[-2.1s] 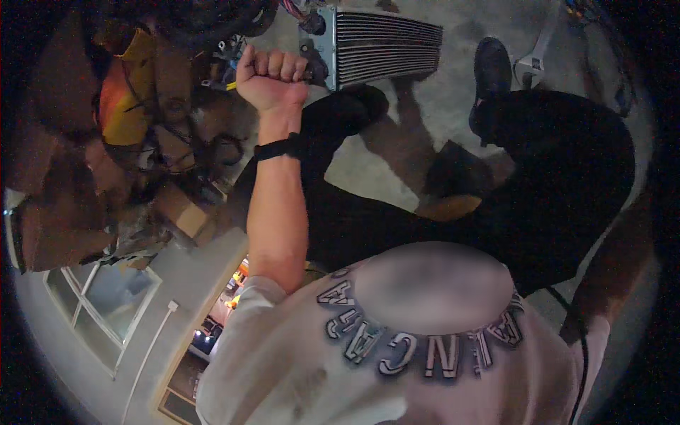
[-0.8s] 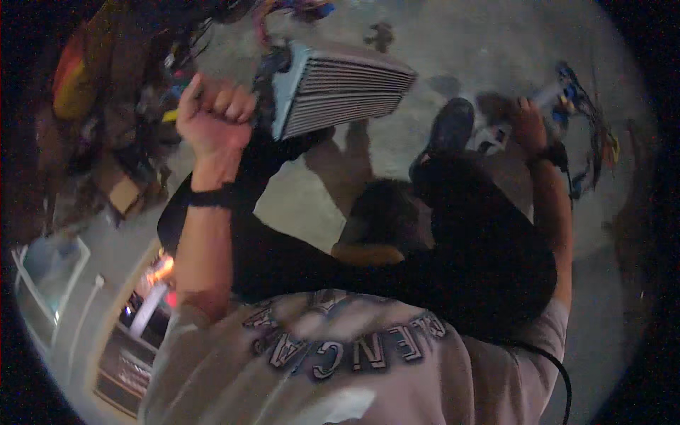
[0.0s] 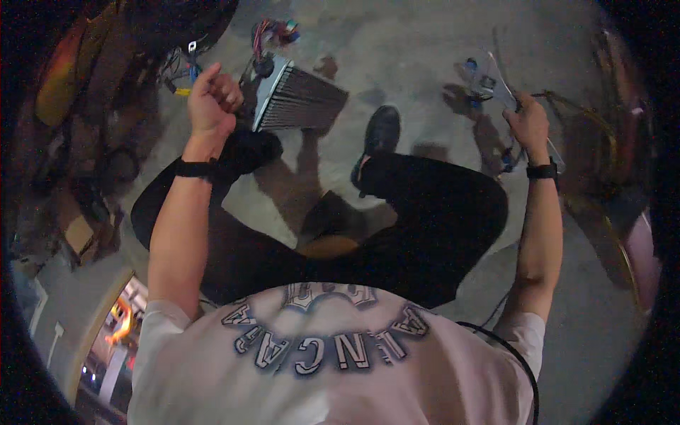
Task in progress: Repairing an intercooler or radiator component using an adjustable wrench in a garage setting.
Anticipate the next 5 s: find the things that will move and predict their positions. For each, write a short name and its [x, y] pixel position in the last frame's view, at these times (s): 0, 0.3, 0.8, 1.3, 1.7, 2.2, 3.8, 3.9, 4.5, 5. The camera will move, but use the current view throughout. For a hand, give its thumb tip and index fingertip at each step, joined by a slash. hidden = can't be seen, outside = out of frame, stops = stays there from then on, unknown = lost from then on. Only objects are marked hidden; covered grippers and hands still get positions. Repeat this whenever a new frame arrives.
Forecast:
large silver adjustable wrench: [523, 117] [583, 130] [525, 246] [384, 159] [352, 123] [340, 122] [325, 106] [330, 107] [324, 103] [326, 102]
finned metal unit with colored wires: [295, 99] [295, 101] [288, 97] [286, 102] [278, 94] [280, 90] [275, 91] [276, 91] stops
left hand: [214, 62]/[211, 90] [225, 61]/[222, 83] [239, 48]/[234, 68] [227, 52]/[220, 77] [224, 56]/[219, 79] [223, 53]/[216, 77] [226, 58]/[226, 74] [225, 59]/[226, 75] [230, 59]/[229, 77] [232, 57]/[227, 78]
right hand: [512, 109]/[518, 95] [566, 117]/[571, 108] [509, 205]/[514, 214] [365, 132]/[379, 132] [320, 121]/[349, 129] [301, 116]/[330, 126] [281, 108]/[337, 114] [285, 107]/[337, 109] [285, 106]/[334, 109] [291, 105]/[334, 109]

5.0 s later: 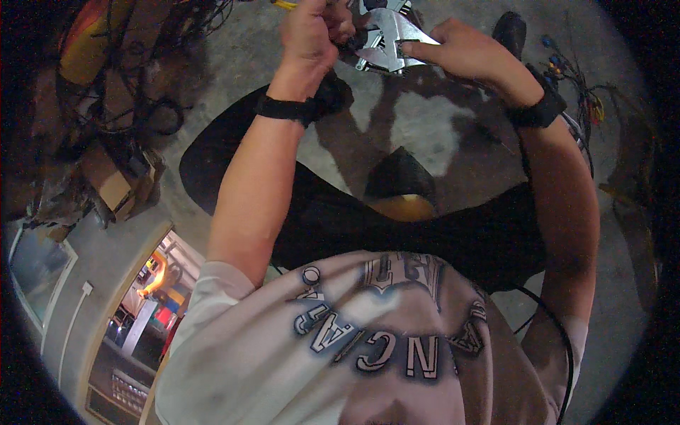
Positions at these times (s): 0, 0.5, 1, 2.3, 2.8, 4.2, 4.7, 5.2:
large silver adjustable wrench: [441, 52] [427, 57] [430, 63] [434, 68] [434, 76] [426, 116] [413, 118] [426, 134]
finned metal unit with colored wires: [385, 28] [391, 28] [392, 32] [394, 34] [399, 35] [421, 43] [433, 35] [430, 41]
left hand: outside/[322, 11] outside/[344, 11] outside/[341, 7] outside/[345, 7] outside/[358, 11] outside outside outside
right hand: [403, 49]/[442, 62] [386, 53]/[431, 62] [388, 57]/[427, 73] [392, 55]/[435, 78] [390, 64]/[426, 89] [411, 114]/[411, 120] [396, 113]/[398, 116] [408, 118]/[409, 124]

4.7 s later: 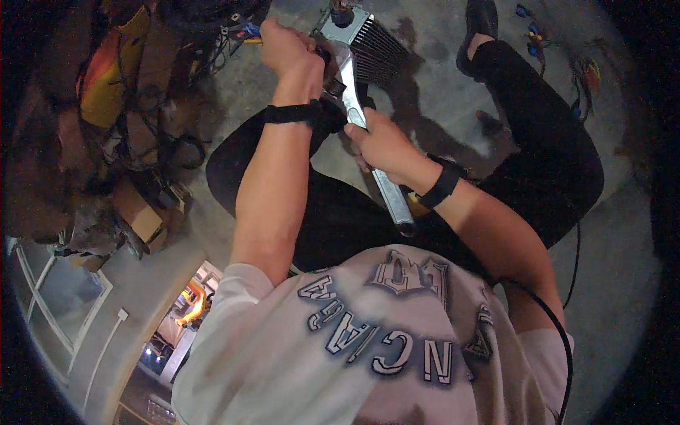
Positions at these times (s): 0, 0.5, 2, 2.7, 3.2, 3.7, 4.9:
large silver adjustable wrench: [365, 130] [374, 141] [372, 120] [373, 123] [368, 125] [372, 136] [351, 144]
finned metal unit with colored wires: [368, 49] [367, 55] [320, 52] [332, 46] [328, 50] [332, 49] [341, 51]
left hand: [270, 18]/[284, 30] [274, 16]/[283, 25] [301, 91]/[298, 68] [323, 59]/[311, 13] [329, 54]/[310, 5] [330, 50]/[305, 10] [338, 34]/[320, 13]
right hand: [348, 128]/[352, 131] [351, 130]/[356, 135] [361, 129]/[375, 131] [360, 130]/[374, 132] [355, 130]/[364, 137] [354, 135]/[370, 140] [337, 140]/[341, 151]

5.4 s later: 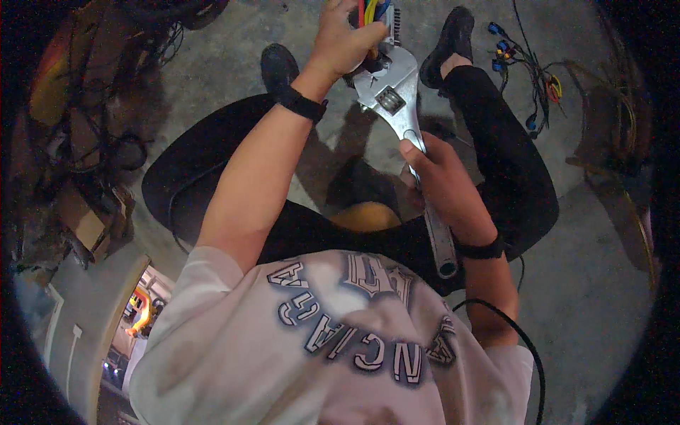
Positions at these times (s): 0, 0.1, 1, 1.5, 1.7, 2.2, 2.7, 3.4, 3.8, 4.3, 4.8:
large silver adjustable wrench: [413, 147] [415, 146] [415, 95] [433, 94] [431, 90] [423, 87] [424, 86] [424, 88] [423, 85] stops
finned metal unit with colored wires: [377, 42] [370, 41] [339, 65] [358, 72] [358, 73] [355, 68] stops
left hand: [375, 28]/[371, 4] [369, 23]/[364, 6] [319, 56]/[319, 32] [333, 61]/[334, 38] [344, 59]/[346, 36] [336, 56]/[338, 33] [335, 56]/[338, 33] [333, 53]/[334, 29] [328, 53]/[327, 37] [333, 52]/[336, 36] [337, 52]/[337, 34]
right hand: [399, 141]/[394, 146] [399, 133]/[395, 144] [413, 100]/[424, 114] [432, 102]/[438, 98] [414, 90]/[431, 97] [391, 89]/[414, 95] [396, 89]/[420, 98] [390, 89]/[416, 101] [393, 85]/[419, 100] [385, 86]/[412, 96] [384, 83]/[413, 92]

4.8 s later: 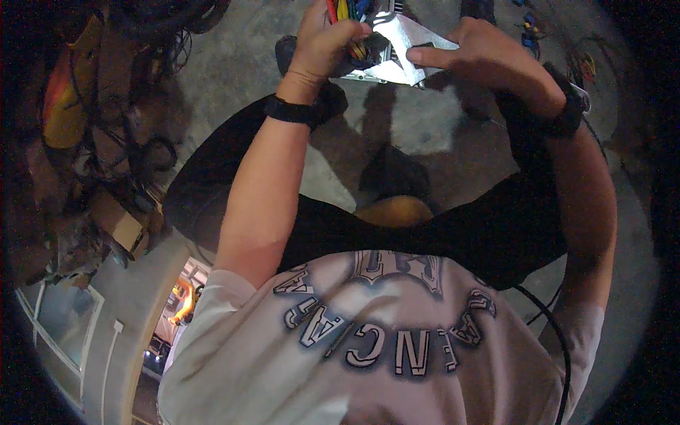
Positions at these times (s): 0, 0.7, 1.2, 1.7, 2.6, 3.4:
left hand: [352, 25]/[351, 5] [353, 29]/[354, 8] [355, 29]/[354, 9] [354, 29]/[355, 10] [364, 27]/[364, 2] [365, 12]/outside
right hand: [414, 55]/[451, 65] [414, 59]/[452, 63] [414, 56]/[460, 68] [412, 57]/[447, 57] [415, 57]/[447, 54] [418, 51]/[450, 50]

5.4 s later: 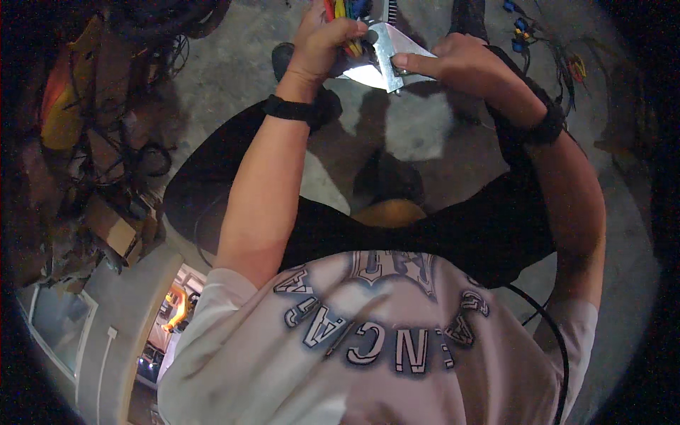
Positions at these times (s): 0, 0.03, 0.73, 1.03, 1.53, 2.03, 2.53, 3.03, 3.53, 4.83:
large silver adjustable wrench: [440, 68] [440, 68] [430, 88] [421, 97] [410, 118] [442, 101] [447, 96] [428, 123] [393, 134] [493, 53]
finned metal unit with colored wires: [371, 39] [371, 40] [368, 43] [364, 43] [364, 44] [373, 32] [376, 29] [375, 22] [374, 26] [364, 9]
left hand: [346, 22]/[348, 14] [347, 22]/[349, 13] [348, 24]/[343, 7] [341, 20]/[337, 12] [336, 16]/[336, 13] [350, 4]/[347, 0] outside outside outside outside
right hand: [399, 62]/[445, 77] [399, 62]/[447, 78] [393, 78]/[431, 98] [384, 80]/[425, 108] [379, 89]/[405, 130] [392, 81]/[435, 117] [442, 96]/[419, 70] [405, 91]/[416, 122] [377, 104]/[375, 122] [456, 39]/[469, 70]

